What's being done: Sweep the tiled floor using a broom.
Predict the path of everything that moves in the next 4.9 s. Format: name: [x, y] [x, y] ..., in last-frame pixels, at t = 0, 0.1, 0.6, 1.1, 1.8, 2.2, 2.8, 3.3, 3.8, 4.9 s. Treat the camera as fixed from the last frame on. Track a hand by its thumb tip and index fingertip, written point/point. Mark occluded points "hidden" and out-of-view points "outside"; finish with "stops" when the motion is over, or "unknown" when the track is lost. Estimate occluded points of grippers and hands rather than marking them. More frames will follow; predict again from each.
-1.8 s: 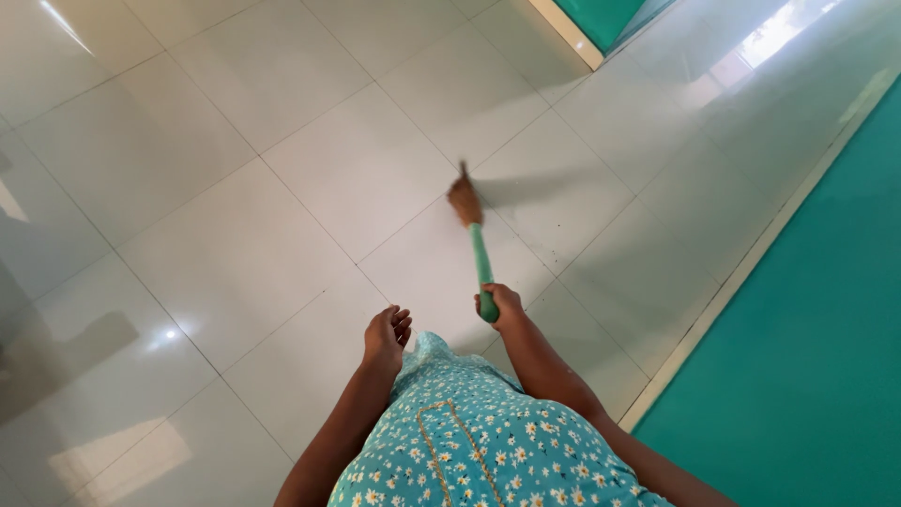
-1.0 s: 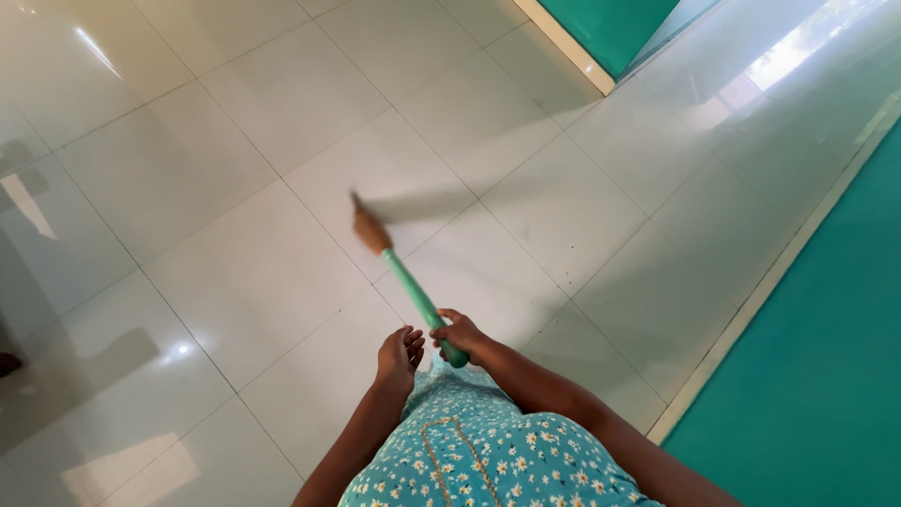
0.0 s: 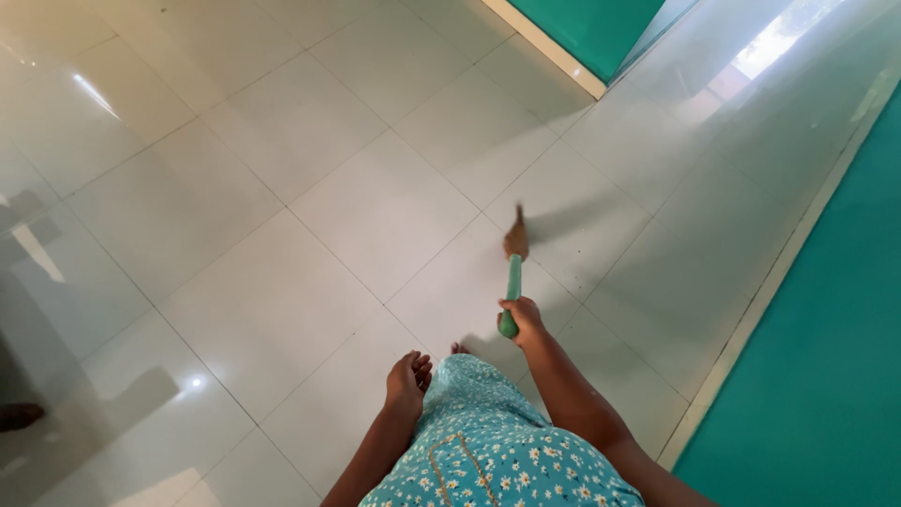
grass broom with green handle: [515, 270] [512, 268] [417, 236] [462, 231] [530, 211] [439, 202] [452, 169] [516, 176] [415, 144] [567, 160]
left hand: [412, 352]/[419, 354] [414, 350]/[421, 351] [415, 301]/[422, 303] [440, 279]/[445, 283] [447, 266]/[451, 270] [435, 261]/[440, 264] [413, 206]/[419, 211] [399, 189]/[404, 195] [401, 199]/[407, 205] [448, 159]/[453, 165]
right hand: [503, 302]/[505, 301] [490, 296]/[498, 287] [451, 290]/[443, 284] [503, 286]/[500, 277] [512, 260]/[515, 263] [465, 262]/[469, 250] [470, 223]/[480, 216] [485, 199]/[492, 206] [425, 201]/[438, 194] [531, 170]/[532, 177]

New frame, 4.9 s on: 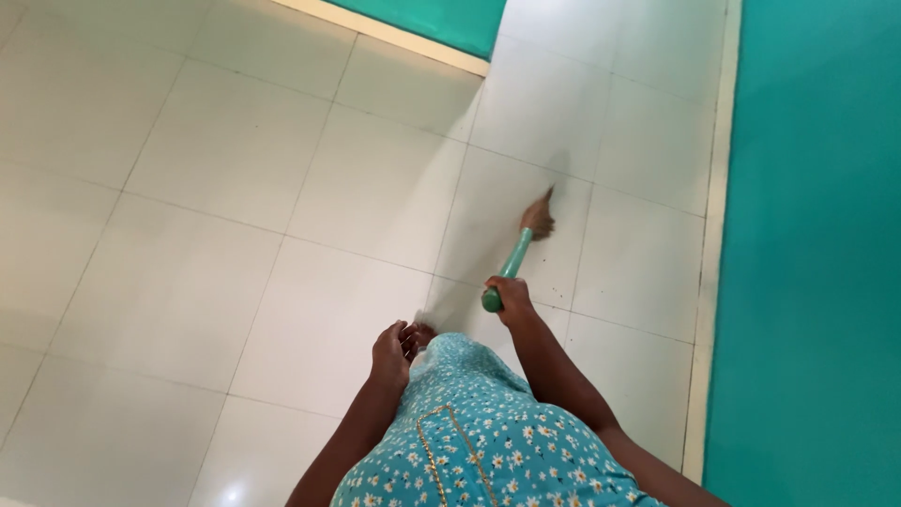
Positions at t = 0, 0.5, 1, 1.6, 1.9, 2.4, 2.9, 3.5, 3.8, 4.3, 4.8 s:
grass broom with green handle: [520, 248] [395, 236] [384, 204] [467, 168] [408, 144] [290, 166] [391, 135] [325, 125] [272, 119] [309, 66] [379, 34]
left hand: [397, 323]/[405, 323] [400, 289]/[406, 289] [374, 255]/[379, 255] [353, 218]/[360, 221] [344, 208]/[351, 212] [319, 199]/[328, 202] [317, 200]/[327, 205] [310, 210]/[319, 212] [303, 204]/[312, 205] [313, 174]/[322, 177] [325, 133]/[333, 140]
right hand: [488, 279]/[491, 280] [429, 309]/[430, 286] [425, 265]/[434, 246] [442, 213]/[452, 213] [394, 206]/[420, 198] [345, 221]/[349, 200] [394, 193]/[414, 187] [345, 201]/[363, 183] [320, 187]/[327, 164] [336, 119]/[347, 110] [377, 83]/[383, 84]

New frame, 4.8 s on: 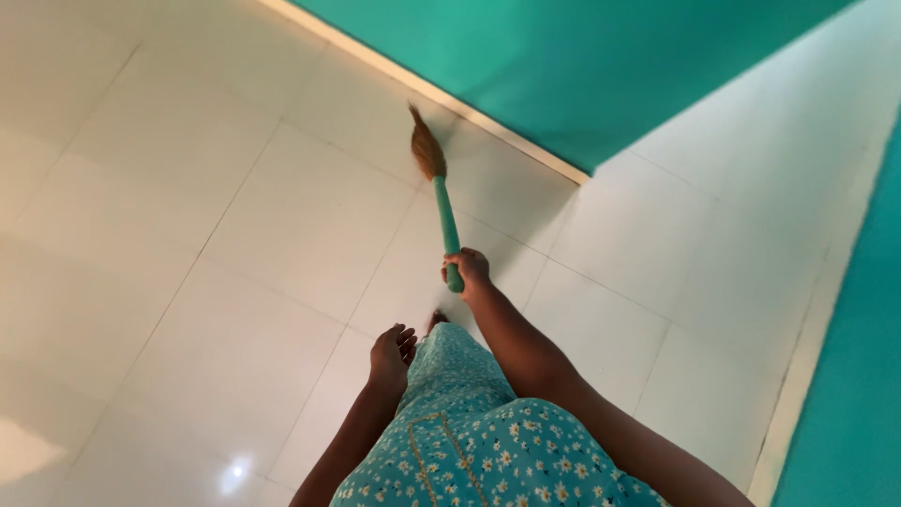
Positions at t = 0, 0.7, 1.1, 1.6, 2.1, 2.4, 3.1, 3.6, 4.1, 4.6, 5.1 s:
grass broom with green handle: [443, 200] [504, 210] [475, 208] [496, 193] [512, 184] [501, 206] [521, 201] [603, 223] [600, 211] [568, 152] [534, 128]
left hand: [397, 326]/[404, 326] [414, 283]/[421, 287] [428, 272]/[433, 275] [429, 222]/[432, 228] [441, 210]/[443, 216] [440, 208]/[442, 215] [450, 228]/[450, 235] [493, 219]/[496, 226] [537, 218]/[535, 227] [530, 178]/[530, 194] [463, 128]/[460, 134]
right hand: [445, 255]/[450, 252] [480, 244]/[481, 248] [473, 263]/[473, 265] [514, 237]/[500, 240] [495, 234]/[492, 238] [501, 266]/[495, 265] [486, 267]/[501, 266] [548, 270]/[563, 273] [571, 283]/[580, 286] [533, 168]/[522, 178] [496, 136]/[488, 155]

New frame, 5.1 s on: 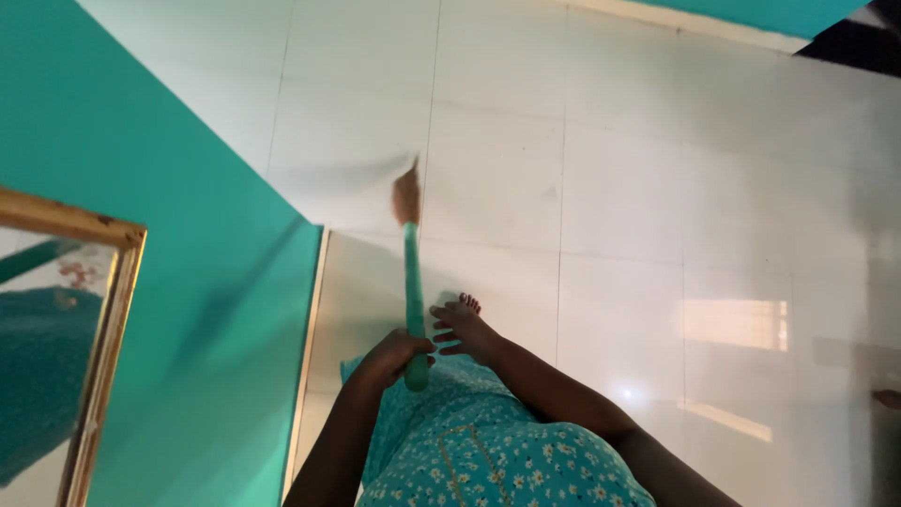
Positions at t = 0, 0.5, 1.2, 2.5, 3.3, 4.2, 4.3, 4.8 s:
grass broom with green handle: [412, 265] [440, 320] [396, 252] [438, 249] [532, 289] [602, 283] [612, 309] [564, 260]
left hand: [433, 346]/[431, 345] [429, 407]/[428, 387] [459, 360]/[425, 329] [455, 358]/[427, 328] [501, 358]/[498, 350] [561, 352]/[556, 338] [565, 359]/[562, 352] [543, 334]/[539, 334]
right hand: [434, 308]/[441, 308] [411, 377]/[412, 384] [412, 335]/[418, 312] [424, 331]/[444, 308] [491, 331]/[510, 323] [550, 325]/[567, 321] [557, 329]/[567, 331] [523, 318]/[540, 307]

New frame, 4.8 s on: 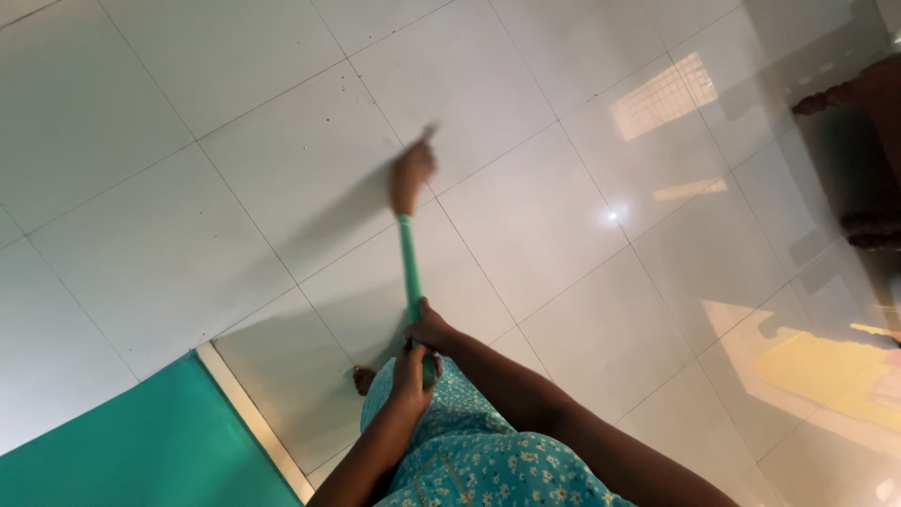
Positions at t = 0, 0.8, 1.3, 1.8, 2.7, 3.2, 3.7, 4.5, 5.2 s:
grass broom with green handle: [407, 246] [496, 234] [449, 220] [364, 174] [451, 181] [446, 139] [563, 182] [462, 121] [543, 122]
left hand: [424, 342]/[425, 338] [468, 332]/[471, 321] [423, 304]/[424, 302] [402, 277]/[407, 270] [420, 261]/[425, 262] [466, 241]/[466, 230] [514, 230]/[515, 232] [486, 201]/[491, 204] [517, 185]/[521, 196]
right hand: [404, 330]/[420, 299] [453, 308]/[479, 283] [409, 288]/[437, 275] [378, 265]/[394, 231] [413, 242]/[431, 236] [441, 238]/[460, 202] [512, 215]/[532, 218] [466, 204]/[471, 180] [505, 174]/[524, 168]

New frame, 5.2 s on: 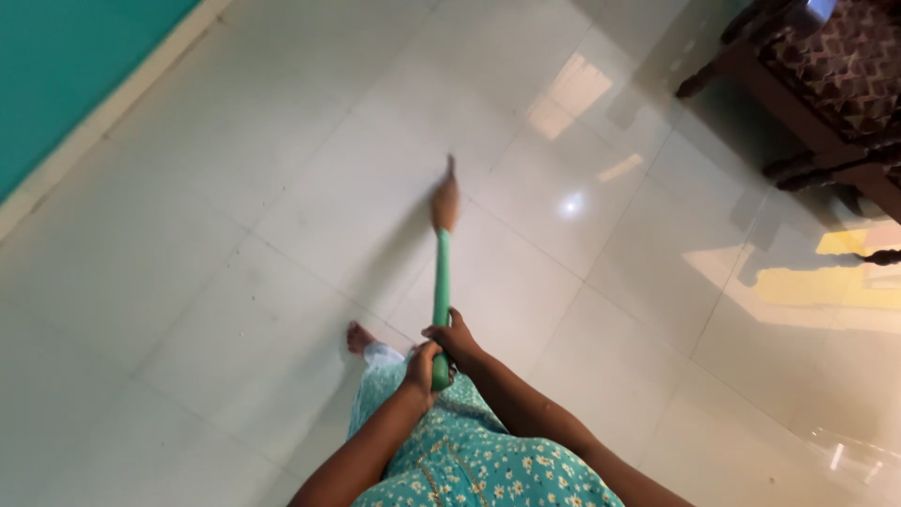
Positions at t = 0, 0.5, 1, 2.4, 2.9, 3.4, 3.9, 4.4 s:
grass broom with green handle: [442, 265] [376, 259] [323, 281] [285, 286] [347, 211] [353, 244] [308, 235] [435, 168]
left hand: [440, 343]/[447, 350] [398, 335]/[405, 335] [381, 332]/[382, 326] [367, 324]/[368, 319] [375, 308]/[380, 300] [370, 321]/[376, 320] [389, 288]/[385, 284] [444, 244]/[447, 242]
right hand: [426, 330]/[445, 304] [378, 323]/[389, 300] [362, 339]/[364, 300] [343, 335]/[327, 310] [355, 297]/[372, 259] [362, 319]/[379, 282] [371, 299]/[361, 264] [429, 234]/[447, 212]

